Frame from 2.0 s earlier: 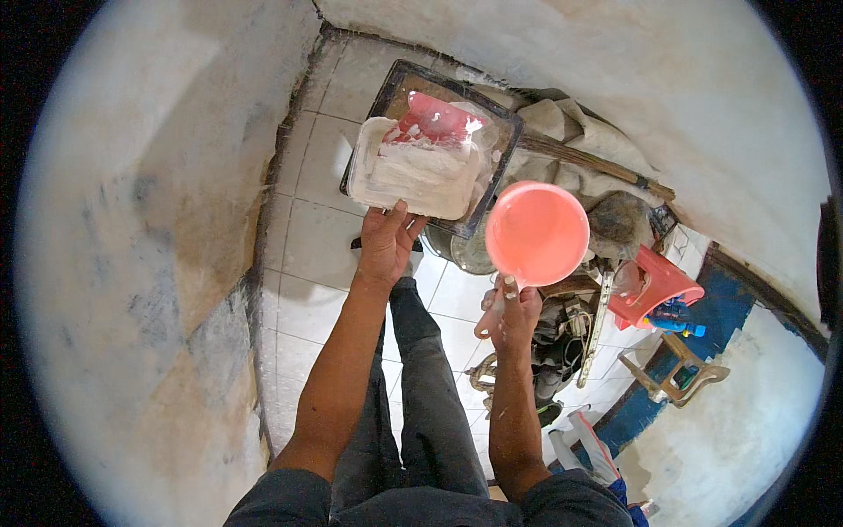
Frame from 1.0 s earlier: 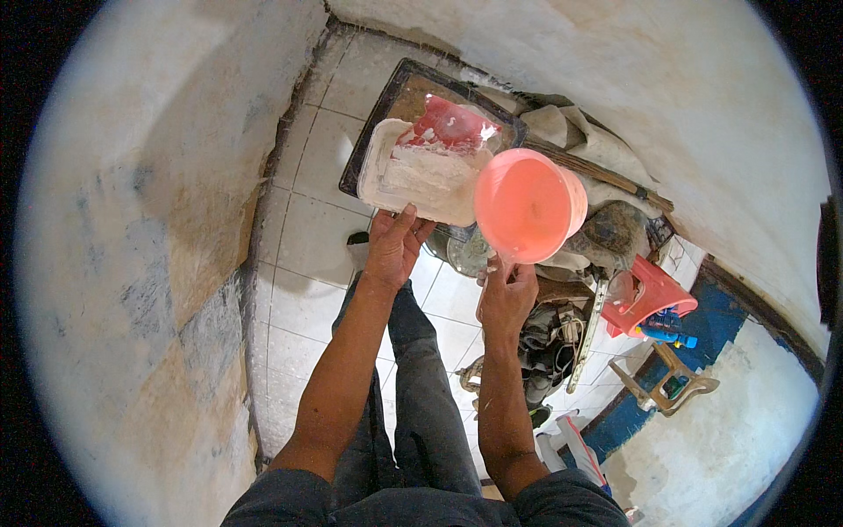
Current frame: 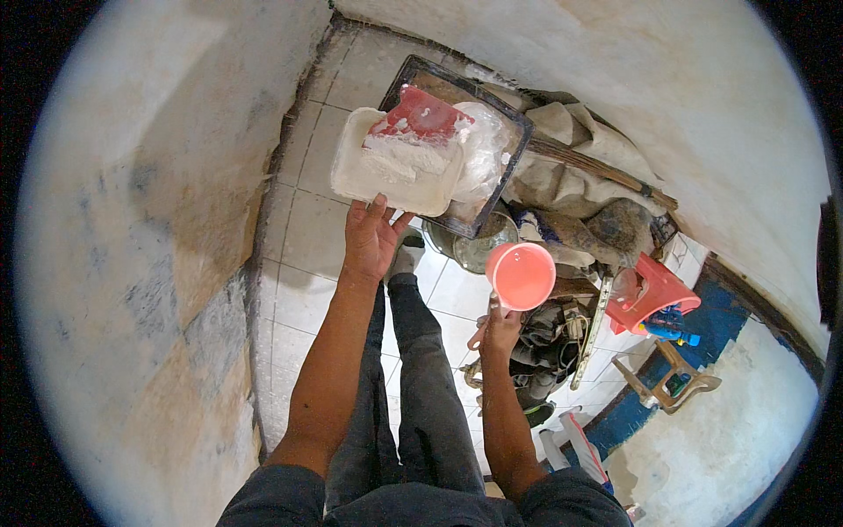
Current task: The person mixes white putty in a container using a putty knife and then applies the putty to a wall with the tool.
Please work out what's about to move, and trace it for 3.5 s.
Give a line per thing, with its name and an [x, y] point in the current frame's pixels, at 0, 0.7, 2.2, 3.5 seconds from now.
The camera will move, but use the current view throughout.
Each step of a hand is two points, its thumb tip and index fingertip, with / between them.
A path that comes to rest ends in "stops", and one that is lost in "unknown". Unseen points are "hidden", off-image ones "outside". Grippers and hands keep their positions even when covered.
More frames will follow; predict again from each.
red putty knife: [421, 117] [438, 121] [407, 158] [393, 177]
pink plastic water dipper: [522, 277] [503, 266] [487, 282] [487, 282]
left hand: [381, 197]/[378, 178] [384, 196]/[387, 177] [373, 192]/[380, 175] [361, 185]/[375, 167]
right hand: [495, 297]/[498, 301] [477, 288]/[483, 292] [428, 189]/[432, 173] [410, 208]/[420, 196]

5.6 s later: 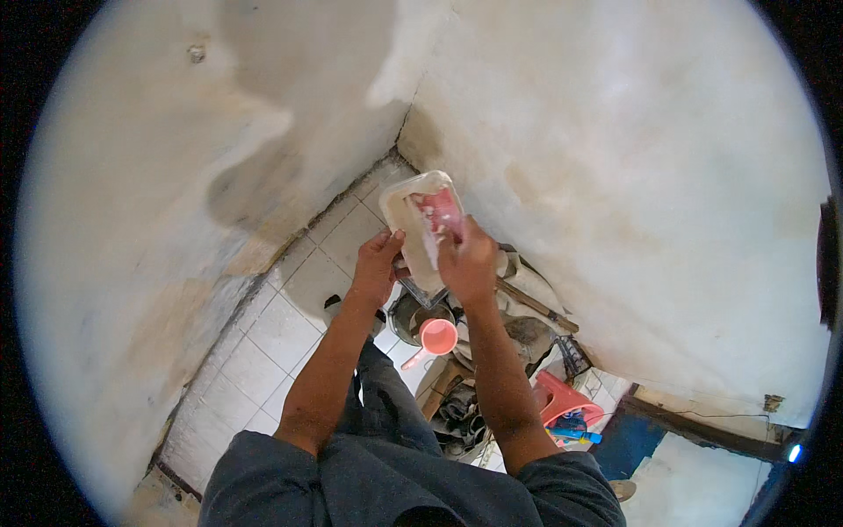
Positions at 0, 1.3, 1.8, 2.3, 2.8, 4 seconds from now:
white rectangular plastic putty container: [421, 227] [271, 363] [243, 395] [236, 385] [220, 370] [278, 266]
red putty knife: [441, 211] [266, 357] [237, 397] [211, 400] [193, 385] [257, 258]
left hand: [400, 233]/[409, 228] [246, 379]/[264, 358] [221, 405]/[237, 390] [214, 395]/[231, 373] [195, 376]/[216, 351] [220, 298]/[270, 225]
right hand: [448, 231]/[455, 231] [283, 381]/[299, 374] [246, 417]/[263, 406] [226, 418]/[240, 409] [207, 401]/[217, 391] [283, 273]/[303, 261]

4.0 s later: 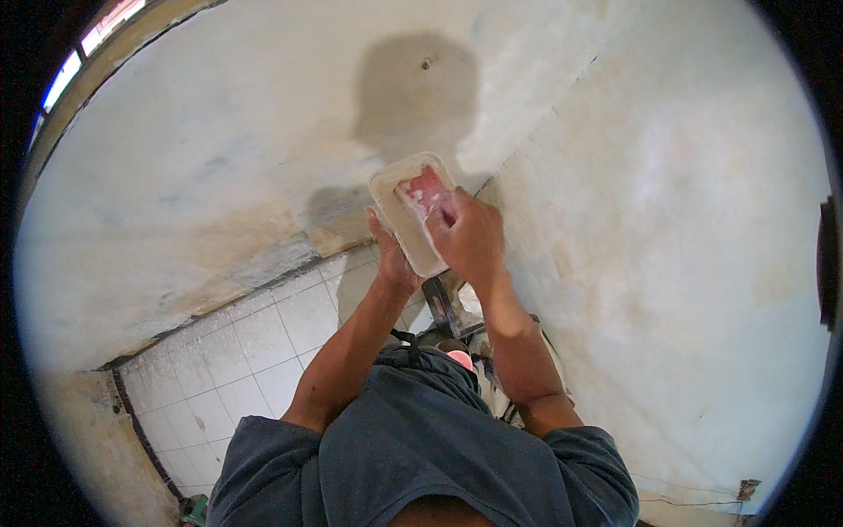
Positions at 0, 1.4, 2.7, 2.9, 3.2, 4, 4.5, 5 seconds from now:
white rectangular plastic putty container: [415, 213] [397, 210] [360, 224] stops
red putty knife: [425, 191] [410, 183] [368, 202] [364, 203] [358, 204] [361, 208] [355, 206] [348, 207]
left hand: [361, 212]/[418, 187] [361, 186]/[408, 172] [331, 201]/[372, 191] [327, 206]/[369, 193] [320, 205]/[367, 193] [325, 207]/[374, 198] [321, 207]/[365, 194] [316, 208]/[364, 194]
right hand: [441, 207]/[454, 208] [414, 204]/[429, 208] [368, 225]/[384, 222] [363, 226]/[380, 226] [361, 226]/[380, 228] [363, 228]/[380, 227] [357, 229]/[374, 228] [350, 228]/[368, 231]

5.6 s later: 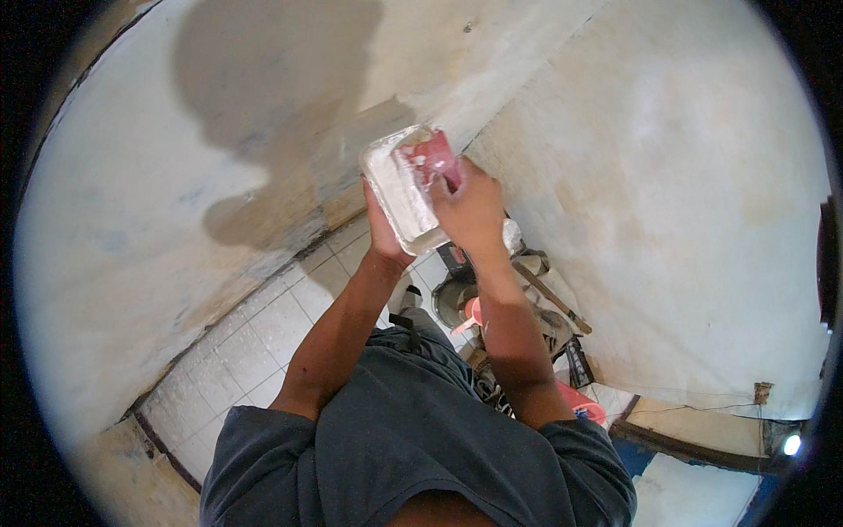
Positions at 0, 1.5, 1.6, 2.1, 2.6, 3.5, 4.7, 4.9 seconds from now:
red putty knife: [429, 158] [401, 165] [414, 154] [410, 160] [441, 156] [424, 157] [442, 152] [447, 150]
right hand: [435, 177]/[447, 175] [414, 179]/[424, 172] [417, 177]/[424, 167] [425, 176]/[428, 164] [453, 174]/[465, 175] [428, 177]/[438, 172] [450, 169]/[463, 170] [451, 170]/[462, 171]

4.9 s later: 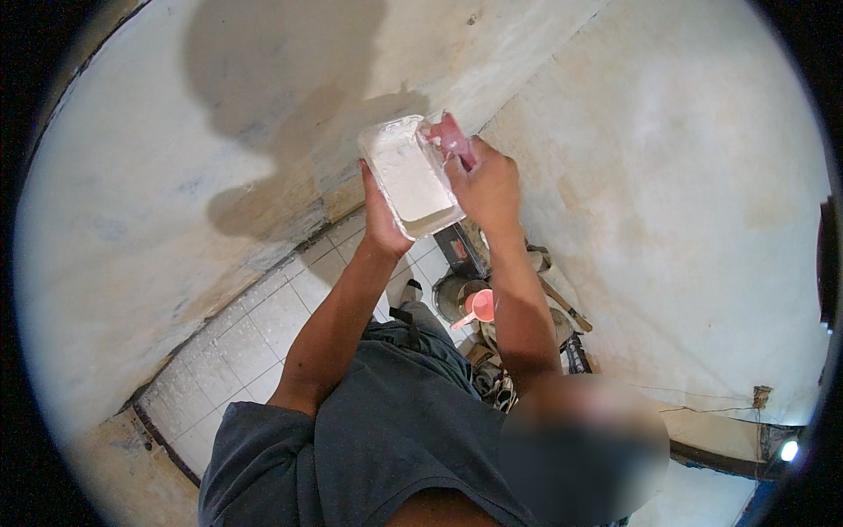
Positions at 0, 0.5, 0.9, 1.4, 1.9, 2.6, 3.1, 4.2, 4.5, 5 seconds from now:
red putty knife: [448, 138] [454, 134] [449, 135] [428, 148] [437, 146] [430, 147] [455, 140] [420, 155] stops
right hand: [451, 158]/[463, 159] [458, 153]/[473, 158] [452, 152]/[466, 155] [438, 164]/[450, 164] [439, 168]/[449, 167] [441, 165]/[455, 167] [464, 158]/[470, 157] [434, 172]/[439, 165] [442, 172]/[443, 167] [443, 176]/[443, 171]

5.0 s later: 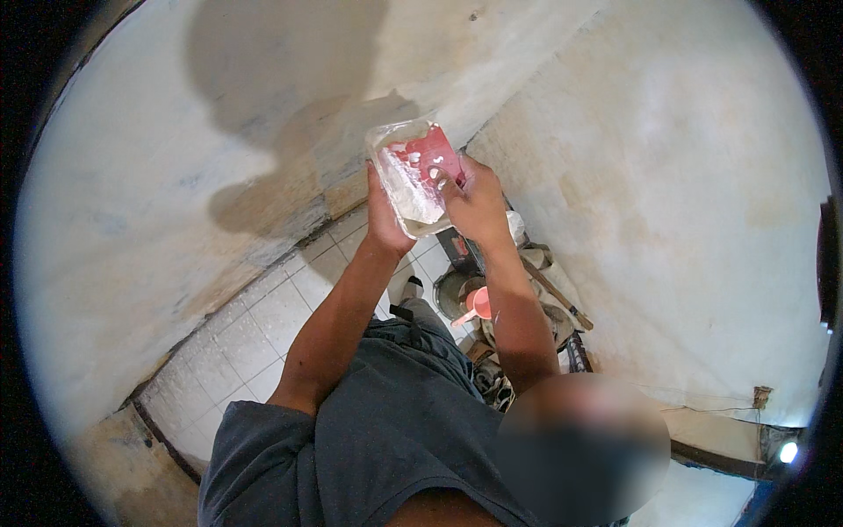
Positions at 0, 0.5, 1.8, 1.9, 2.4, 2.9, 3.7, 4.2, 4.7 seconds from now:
red putty knife: [427, 158] [457, 159] [428, 161] [420, 161] [420, 161] [417, 164] [447, 150] [407, 160] [417, 156]
right hand: [452, 177]/[451, 172] [464, 178]/[466, 171] [436, 180]/[450, 181] [434, 180]/[449, 181] [430, 179]/[443, 182] [429, 177]/[444, 177] [452, 172]/[466, 176] [423, 191]/[432, 189] [429, 179]/[445, 181]

